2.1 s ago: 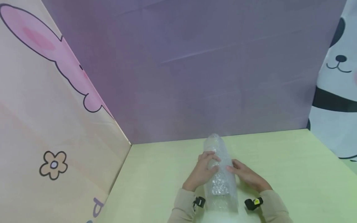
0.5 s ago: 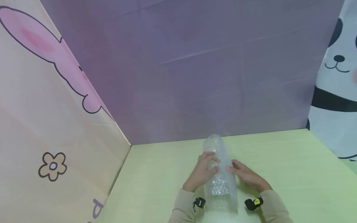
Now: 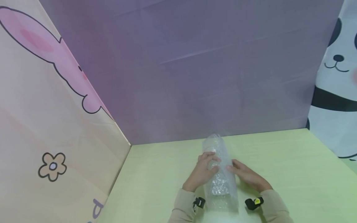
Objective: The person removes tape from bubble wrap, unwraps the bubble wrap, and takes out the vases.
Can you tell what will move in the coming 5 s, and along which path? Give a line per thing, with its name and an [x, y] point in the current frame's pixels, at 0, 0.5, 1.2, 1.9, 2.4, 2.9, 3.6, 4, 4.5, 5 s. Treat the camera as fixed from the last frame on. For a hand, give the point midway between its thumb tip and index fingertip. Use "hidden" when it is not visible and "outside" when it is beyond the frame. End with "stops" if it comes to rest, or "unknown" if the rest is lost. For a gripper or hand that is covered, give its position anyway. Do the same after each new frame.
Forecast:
clear bubble wrap sheet: [220, 173] [220, 172] [221, 173] [224, 173] [226, 173] [229, 173] [234, 173] [237, 173] stops
left hand: [220, 164] [222, 163] [225, 165] [226, 165] [225, 165] [226, 165] [228, 164] stops
right hand: [230, 162] [230, 161] [231, 162] [239, 159] [245, 158] [245, 165] [252, 163] [256, 161] [260, 162] [269, 153]

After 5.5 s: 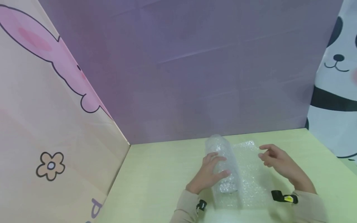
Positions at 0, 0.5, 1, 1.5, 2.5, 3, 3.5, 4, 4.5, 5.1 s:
left hand: [229, 165] [229, 165] [229, 165] [228, 164] [226, 163] [230, 170] [240, 183] [231, 174] [228, 174] [231, 172]
right hand: [260, 151] [242, 160] [239, 167] stops

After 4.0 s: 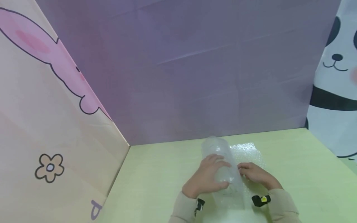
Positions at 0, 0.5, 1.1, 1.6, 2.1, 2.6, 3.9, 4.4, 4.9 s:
clear bubble wrap sheet: [231, 174] [230, 174] [230, 174] [229, 174] [229, 173] [228, 173] [227, 173] [226, 173] [224, 173]
left hand: [230, 175] [227, 174] [230, 172] [226, 167] [224, 167] [222, 167] [222, 177] [222, 175] [215, 169]
right hand: [238, 171] [238, 170] [238, 170] [236, 167] [234, 163] [233, 161] [230, 165] [230, 167] [232, 169]

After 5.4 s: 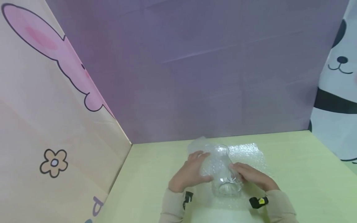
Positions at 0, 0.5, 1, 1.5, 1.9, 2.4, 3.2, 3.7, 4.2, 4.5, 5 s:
left hand: [212, 164] [211, 162] [208, 160] [202, 154] [198, 151] [196, 150] [194, 154] [191, 156] [191, 160] [191, 162] [191, 167]

